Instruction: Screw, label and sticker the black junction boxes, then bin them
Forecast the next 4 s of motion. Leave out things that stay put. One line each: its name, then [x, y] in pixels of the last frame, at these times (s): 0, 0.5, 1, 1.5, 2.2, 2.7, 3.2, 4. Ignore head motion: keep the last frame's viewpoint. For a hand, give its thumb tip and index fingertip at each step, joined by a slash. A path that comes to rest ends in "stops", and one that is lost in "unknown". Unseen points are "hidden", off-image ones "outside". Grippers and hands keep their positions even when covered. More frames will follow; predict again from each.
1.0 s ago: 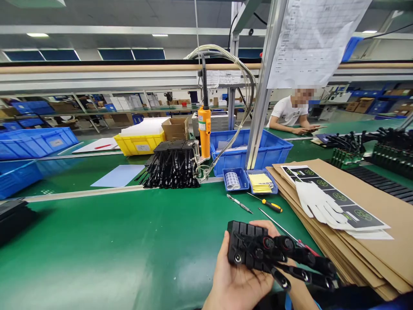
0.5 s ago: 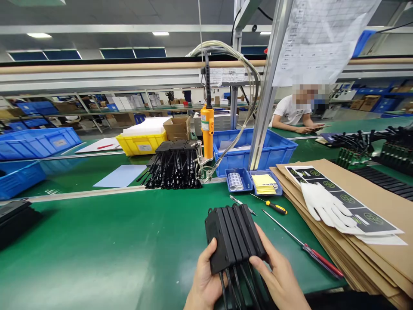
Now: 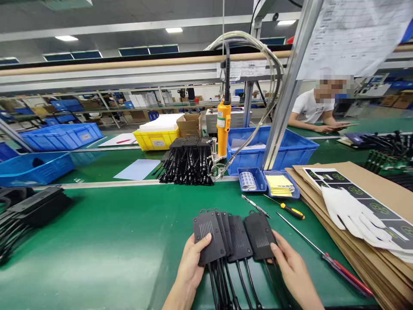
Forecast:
black junction box with cables: [208, 239] [184, 237] hidden hidden [164, 235] [164, 239] stops
black junction box with cables: [219, 234] [197, 235] hidden hidden [188, 237] [186, 237] [189, 244] [189, 244]
black junction box with cables: [225, 233] [214, 237] [214, 237] [214, 237] [214, 237] [213, 241] stops
black junction box with cables: [260, 235] [257, 236] [254, 217] [264, 242] [259, 238] stops
curled white sheet of labels: [247, 181] [247, 181] [247, 181] [247, 181] [247, 181] [247, 181] [247, 179] [255, 178]
left hand: [214, 234]/[209, 230] [188, 233]/[187, 227] unknown
right hand: [271, 241]/[268, 231] [269, 246]/[266, 233] [263, 238]/[261, 230] [247, 262]/[250, 225] [235, 260]/[235, 224] [233, 261]/[234, 223] [248, 193]/[246, 186] [267, 175]/[260, 168]

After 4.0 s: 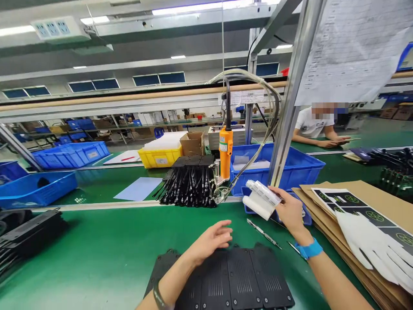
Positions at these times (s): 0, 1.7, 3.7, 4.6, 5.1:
curled white sheet of labels: [261, 199] [237, 243] [240, 249] [241, 256] [242, 258]
left hand: [230, 232]/[233, 224] [234, 225]/[232, 226] [241, 232]/[238, 234] [236, 229]/[235, 235] [237, 230]/[236, 234]
right hand: [274, 198]/[266, 189] [241, 221]/[241, 225] [238, 234]/[237, 223] [245, 231]/[240, 224] [239, 228]/[234, 214]

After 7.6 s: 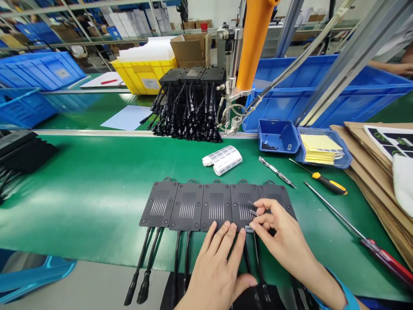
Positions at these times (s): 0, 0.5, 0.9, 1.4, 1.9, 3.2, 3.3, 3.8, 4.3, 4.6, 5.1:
small silver label: [254, 214] [265, 214] [275, 215] [286, 216] [286, 229] [282, 230] [282, 230] [280, 232] [276, 234] stops
small silver label: [252, 206] [253, 207] [253, 206] [293, 205] [291, 213] [284, 209] [283, 209] [228, 227] [214, 228] stops
left hand: [258, 276]/[247, 232] [262, 278]/[251, 234] [265, 279]/[251, 233] [265, 269]/[247, 227] [288, 277]/[279, 231] [295, 285]/[282, 235] [290, 282]/[280, 233] [204, 257]/[204, 229] [216, 264]/[209, 230] [219, 269]/[209, 232] [222, 277]/[214, 232]
right hand: [256, 220]/[255, 208] [256, 219]/[253, 208] [258, 219]/[256, 206] [295, 211]/[294, 208] [289, 221]/[292, 216] [285, 220]/[286, 211] [285, 221]/[285, 211] [234, 218]/[237, 229] [220, 218]/[222, 229] stops

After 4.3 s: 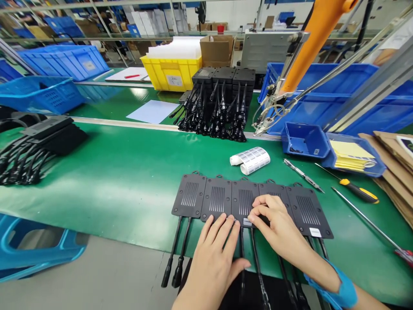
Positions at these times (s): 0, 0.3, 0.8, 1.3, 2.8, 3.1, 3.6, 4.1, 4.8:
curled white sheet of labels: [250, 160] [250, 160] [250, 160] [250, 160] [251, 168] [252, 171] [249, 171] [247, 171] [252, 172]
left hand: [248, 256]/[241, 224] [250, 262]/[241, 225] [252, 270]/[245, 226] [259, 273]/[247, 228] [247, 161]/[245, 167] [248, 165]/[250, 162] [244, 162]/[246, 164] [243, 162]/[245, 165] [248, 168]/[250, 167]
right hand: [251, 213]/[253, 224] [252, 215]/[252, 224] [252, 215]/[252, 223] [256, 216]/[250, 217] [268, 165]/[268, 159] [268, 166]/[265, 164] [269, 167]/[266, 167] [272, 169]/[270, 169] [266, 170]/[265, 158]

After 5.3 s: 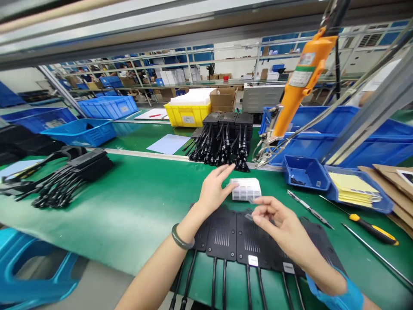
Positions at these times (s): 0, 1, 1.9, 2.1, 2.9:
small silver label: [249, 217] [219, 255] [220, 255] [214, 257] hidden
small silver label: [251, 201] [223, 232] [214, 230] [202, 235] [192, 249]
left hand: [234, 184]/[236, 171] [220, 303]/[214, 255] [234, 308]/[220, 251] [203, 290]/[196, 245] [187, 290]/[182, 251]
right hand: [253, 215]/[252, 206] [223, 246]/[226, 235] [219, 228]/[219, 234] [205, 232]/[207, 238] [195, 239]/[197, 250]

